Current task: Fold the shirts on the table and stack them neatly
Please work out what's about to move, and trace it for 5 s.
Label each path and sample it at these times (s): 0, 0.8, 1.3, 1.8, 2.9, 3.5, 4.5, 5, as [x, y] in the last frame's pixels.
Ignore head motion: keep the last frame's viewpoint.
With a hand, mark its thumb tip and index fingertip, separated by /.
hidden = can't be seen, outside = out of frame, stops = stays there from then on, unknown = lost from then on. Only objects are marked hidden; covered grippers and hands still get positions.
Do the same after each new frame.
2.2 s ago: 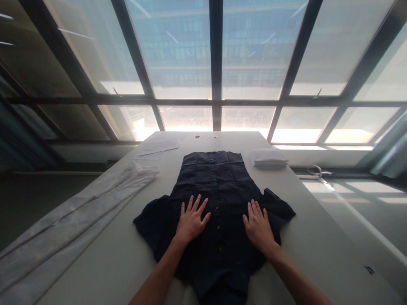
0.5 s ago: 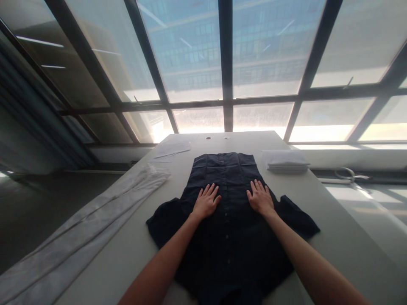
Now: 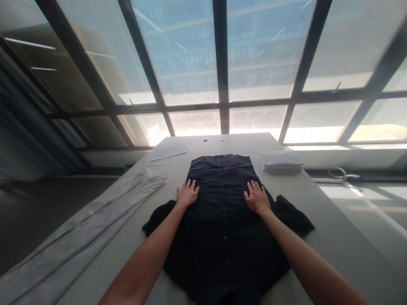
right hand: [245, 191]/[249, 182] [249, 200]/[252, 190] [221, 195]/[223, 185] [248, 179]/[252, 172] [234, 175]/[233, 167] [237, 165]/[239, 160] [230, 164]/[233, 160] [239, 161]/[241, 156]

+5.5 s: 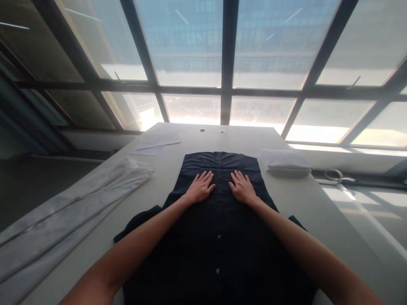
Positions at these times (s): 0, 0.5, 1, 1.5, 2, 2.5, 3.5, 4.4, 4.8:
left hand: [214, 185]/[213, 174] [207, 192]/[207, 180] [198, 210]/[197, 195] [191, 208]/[191, 194] [191, 208]/[191, 195] [191, 206]/[193, 194] [192, 206]/[192, 194] [202, 241]/[205, 220] [203, 241]/[205, 220]
right hand: [230, 183]/[232, 173] [237, 187]/[239, 176] [245, 207]/[246, 193] [249, 207]/[250, 194] unknown

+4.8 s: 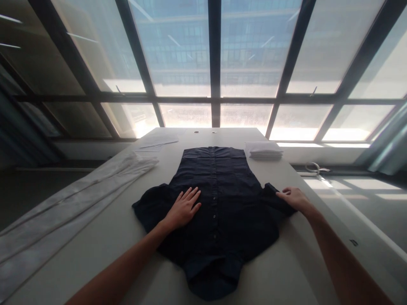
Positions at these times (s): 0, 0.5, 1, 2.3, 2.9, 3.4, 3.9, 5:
left hand: [200, 204]/[201, 191] [200, 203]/[202, 191] [200, 203]/[202, 191] [242, 218]/[249, 203] [240, 217]/[247, 204] stops
right hand: [277, 193]/[282, 193] [274, 190]/[272, 191] [255, 193]/[251, 187] [246, 196]/[242, 186] [261, 181]/[258, 174] [256, 183]/[257, 177] [241, 192]/[236, 183] [244, 191]/[244, 181]

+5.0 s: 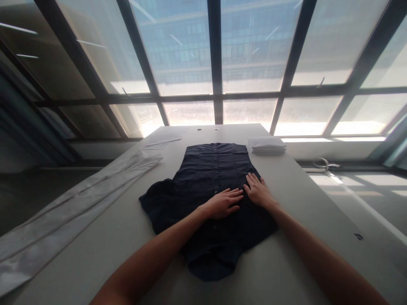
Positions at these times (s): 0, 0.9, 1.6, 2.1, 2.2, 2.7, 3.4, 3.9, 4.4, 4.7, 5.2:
left hand: [240, 209]/[247, 197] [238, 206]/[245, 194] [236, 201]/[241, 189] [212, 192]/[211, 180] [204, 196]/[204, 185] [151, 193]/[151, 186] [153, 189]/[153, 193] [169, 188]/[173, 184] [188, 195]/[191, 186] [194, 199]/[195, 186] [195, 200]/[200, 188]
right hand: [245, 185]/[246, 176] [242, 187]/[244, 177] [235, 195]/[235, 182] [234, 197]/[233, 184] [234, 197]/[233, 185] [236, 198]/[234, 186] [237, 198]/[235, 186] [236, 198]/[234, 186] [243, 188]/[241, 178] [243, 190]/[244, 179] [242, 186]/[244, 176]

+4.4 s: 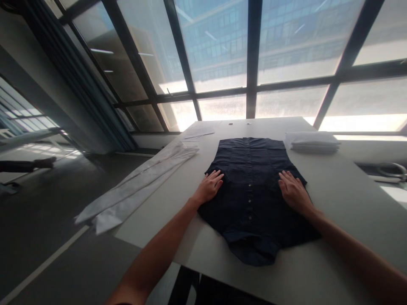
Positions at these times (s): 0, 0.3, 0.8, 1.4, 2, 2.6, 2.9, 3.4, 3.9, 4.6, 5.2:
left hand: [223, 182]/[225, 175] [228, 187]/[228, 175] [229, 188]/[234, 177] [226, 183]/[224, 172] [235, 196]/[239, 182] [234, 195]/[239, 183] [232, 187]/[237, 177] [225, 183]/[221, 172] [234, 192]/[237, 181] [224, 180]/[220, 171] [232, 190]/[234, 179]
right hand: [279, 183]/[277, 173] [279, 186]/[280, 174] [279, 181]/[281, 172] [280, 183]/[285, 174] [271, 190]/[269, 178] [271, 190]/[269, 179] [273, 186]/[270, 177] [281, 183]/[284, 175] stops

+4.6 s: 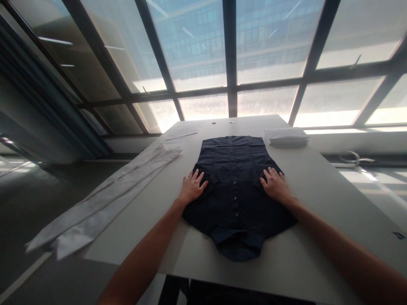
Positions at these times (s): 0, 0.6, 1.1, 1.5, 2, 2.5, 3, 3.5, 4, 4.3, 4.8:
left hand: [208, 181]/[204, 172] [216, 190]/[218, 179] [216, 188]/[219, 178] [218, 193]/[219, 179] [219, 202]/[222, 186] [219, 259]/[230, 227] [222, 237]/[226, 234] [224, 219]/[223, 219] [222, 217]/[224, 203] [233, 220]/[242, 214] [230, 220]/[236, 202]
right hand: [262, 178]/[264, 170] [262, 178]/[264, 170] [262, 179]/[264, 171] [262, 179]/[264, 171] [256, 199]/[254, 186] [261, 248]/[247, 223] [259, 240]/[257, 242] [253, 225]/[248, 217] [253, 221]/[250, 209] [251, 211]/[245, 212] [239, 241]/[235, 207]

